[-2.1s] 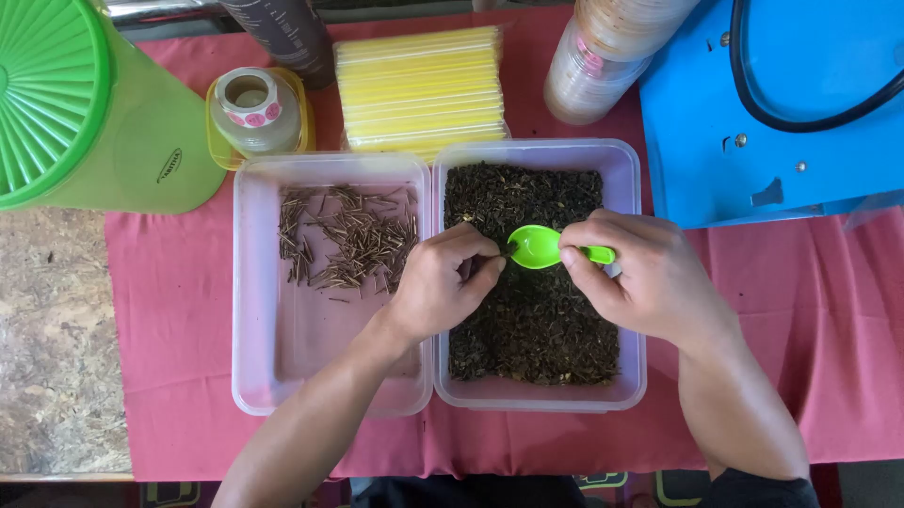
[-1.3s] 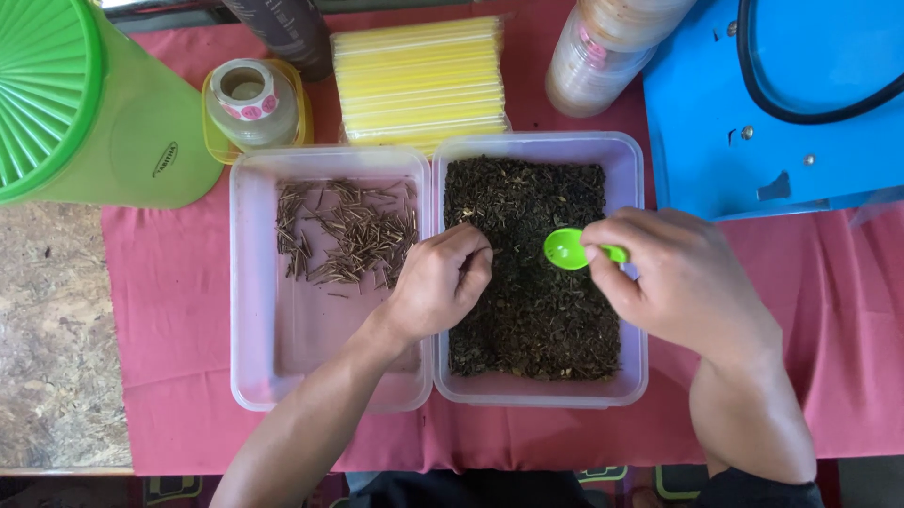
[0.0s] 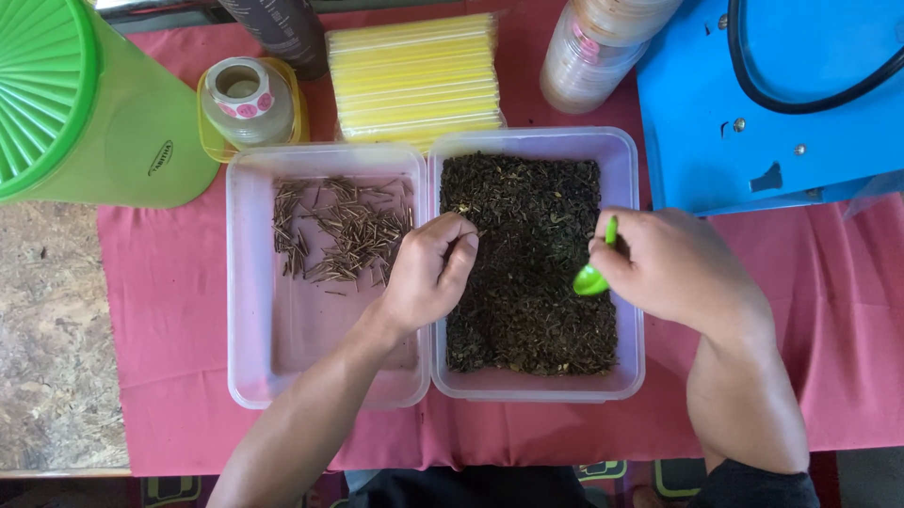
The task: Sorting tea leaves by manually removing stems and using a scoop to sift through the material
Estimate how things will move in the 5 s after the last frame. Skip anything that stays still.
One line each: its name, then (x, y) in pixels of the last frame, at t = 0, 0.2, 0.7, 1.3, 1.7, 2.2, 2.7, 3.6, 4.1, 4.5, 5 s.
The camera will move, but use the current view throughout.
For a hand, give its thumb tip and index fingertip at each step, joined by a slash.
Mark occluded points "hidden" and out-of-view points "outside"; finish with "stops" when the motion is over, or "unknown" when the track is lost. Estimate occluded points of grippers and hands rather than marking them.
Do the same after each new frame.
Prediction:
green plastic scoop: (597, 267) (579, 287) (587, 302) (563, 253) (558, 290) (573, 260) (574, 261) (531, 254) (536, 249) (534, 255) (547, 239)
left hand: (469, 236)/(474, 251) (472, 239)/(477, 253) (473, 243)/(477, 254) (473, 239)/(476, 252) (455, 224)/(462, 243) (411, 235)/(412, 245) (369, 253)/(359, 268) (491, 253)/(496, 249) (493, 251)/(505, 243) (502, 253)/(510, 253) (504, 257)/(502, 250)
right hand: (600, 236)/(610, 264) (568, 253)/(575, 271) (576, 278)/(593, 300) (566, 231)/(573, 253) (547, 263)/(551, 279) (584, 233)/(588, 255) (584, 235)/(588, 257) (540, 244)/(543, 258) (552, 241)/(549, 254) (555, 249)/(547, 262) (560, 241)/(561, 243)

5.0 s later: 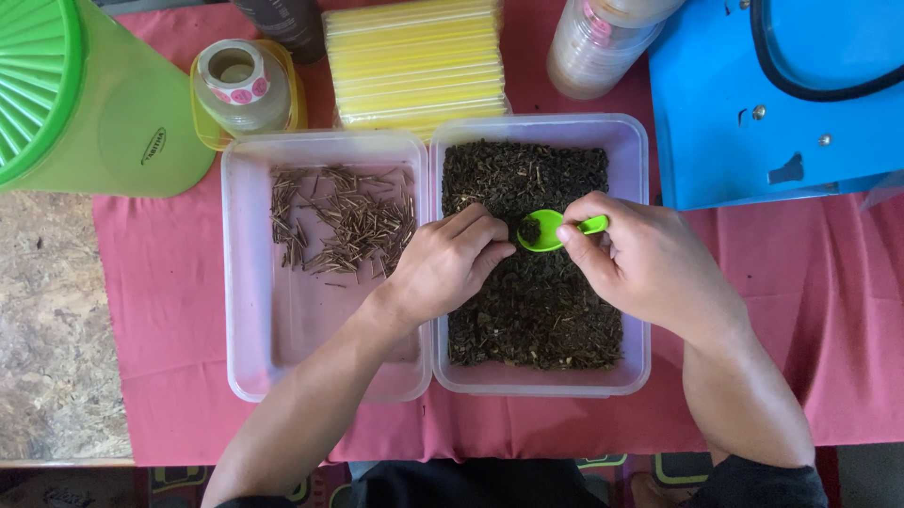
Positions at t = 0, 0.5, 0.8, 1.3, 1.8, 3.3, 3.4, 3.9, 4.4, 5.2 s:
green plastic scoop: (552, 230) (562, 232) (520, 261) (504, 346) (483, 298) (522, 281) (539, 262) (542, 271) (560, 300) (513, 289)
left hand: (507, 248)/(505, 241) (487, 217)/(493, 205) (472, 204)/(486, 192) (470, 200)/(478, 189) (459, 194)/(468, 183) (472, 203)/(476, 187) (477, 206)/(480, 188) (473, 208)/(477, 181) (473, 207)/(478, 176) (481, 210)/(483, 180)
right hand: (566, 233)/(566, 234) (575, 199)/(580, 221) (529, 240)/(532, 261) (494, 330)/(501, 347) (477, 294)/(491, 307) (526, 280)/(534, 300) (545, 261)/(552, 282) (552, 265)/(561, 289) (566, 282)/(561, 298) (532, 285)/(533, 299)

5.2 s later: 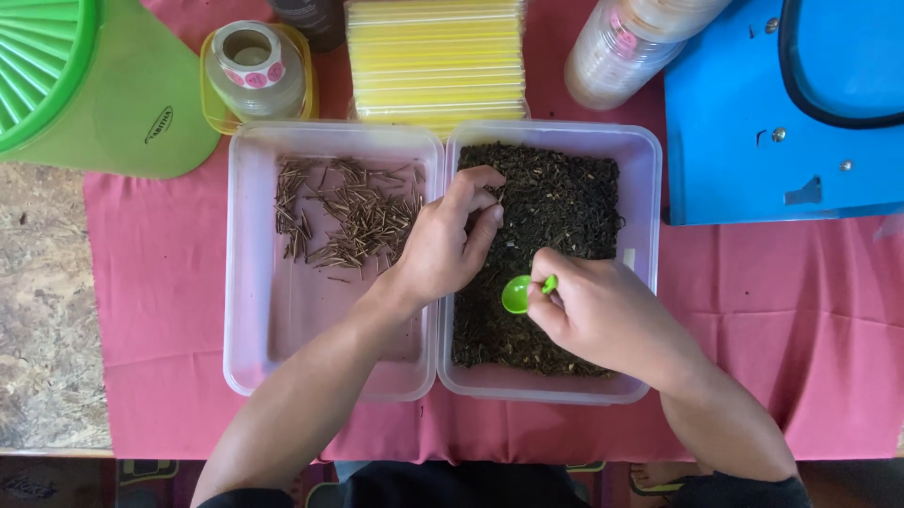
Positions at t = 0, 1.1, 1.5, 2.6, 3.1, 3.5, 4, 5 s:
green plastic scoop: (524, 292) (582, 229) (602, 223) (569, 236) (583, 231) (580, 228) (567, 230) (589, 227)
left hand: (496, 211)/(501, 181) (492, 214)/(493, 181) (484, 220)/(510, 218) (511, 233)/(507, 231) (512, 229)/(515, 231) (490, 212)/(503, 224) (471, 209)/(489, 211) (443, 235)/(446, 232)
right hand: (544, 289)/(544, 303) (600, 242)/(610, 240) (624, 234)/(633, 240) (590, 227)/(593, 241) (605, 226)/(606, 237) (605, 227)/(598, 234) (597, 231)/(579, 231) (613, 239)/(610, 228)

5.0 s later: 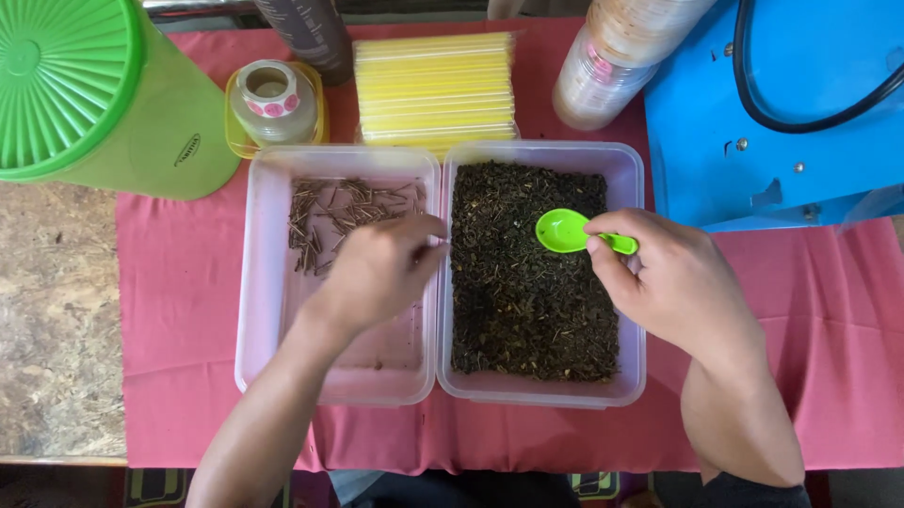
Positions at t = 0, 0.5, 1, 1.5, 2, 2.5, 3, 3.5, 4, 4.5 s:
green plastic scoop: (575, 234) (529, 345) (537, 282) (579, 241) (593, 240) (616, 201) (572, 230) (592, 231) (602, 236) (581, 226)
left hand: (441, 245)/(444, 243) (498, 231)/(509, 224) (489, 227)/(501, 222) (484, 223)/(496, 212) (490, 230)/(498, 218) (491, 232)/(502, 228) (481, 219)/(503, 207) (474, 221)/(501, 209) (471, 218)/(499, 201) (482, 222)/(502, 207)
right hand: (597, 245)/(595, 235) (521, 329)/(532, 349) (536, 272)/(538, 288) (592, 230)/(590, 251) (614, 247)/(613, 251) (646, 212)/(628, 200) (601, 230)/(582, 239) (619, 241)/(610, 236) (622, 232)/(626, 232) (603, 218)/(603, 221)

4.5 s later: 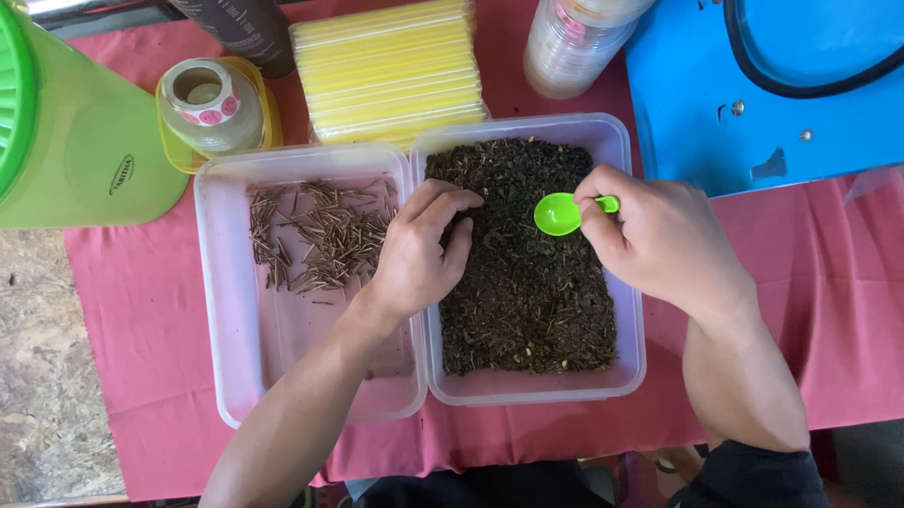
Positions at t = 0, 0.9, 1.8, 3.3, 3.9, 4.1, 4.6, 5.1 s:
green plastic scoop: (568, 213) (554, 216) (546, 218) (571, 215) (567, 216) (553, 222) (539, 237) (533, 246)
left hand: (460, 220)/(480, 201) (473, 223)/(485, 209) (485, 230)/(485, 231) (483, 229)/(473, 239) (483, 230)/(475, 237) (483, 232)/(477, 241) (493, 236)/(474, 254) (496, 250)/(472, 260)
right hand: (591, 203)/(592, 206) (580, 197)/(567, 212) (577, 203)/(556, 210) (588, 202)/(588, 209) (597, 197)/(584, 202) (578, 205)/(567, 210) (566, 223)/(549, 233) (557, 235)/(540, 245)

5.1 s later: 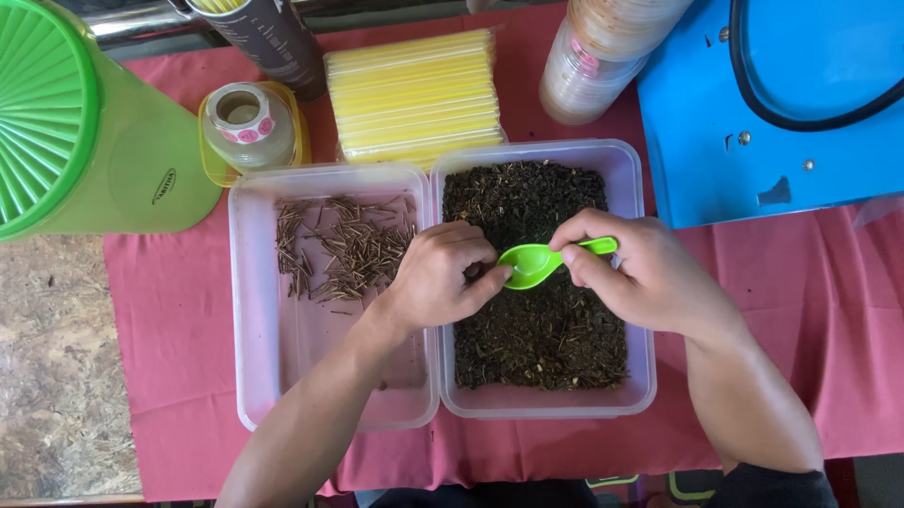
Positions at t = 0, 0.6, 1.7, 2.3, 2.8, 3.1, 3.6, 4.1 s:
green plastic scoop: (545, 261) (567, 247) (542, 239) (562, 230) (552, 233) (543, 238) (542, 239) (538, 245)
left hand: (509, 264)/(486, 274) (503, 251)/(496, 257) (484, 229)/(476, 245) (489, 233)/(486, 245) (488, 238)/(486, 248) (490, 238)/(487, 250) (494, 241)/(486, 255) (497, 245)/(486, 257)
right hand: (569, 250)/(552, 260) (587, 244)/(575, 250) (562, 231)/(552, 237) (592, 214)/(577, 223) (583, 218)/(568, 224) (571, 225)/(556, 231) (572, 226)/(555, 234) (563, 237)/(549, 245)

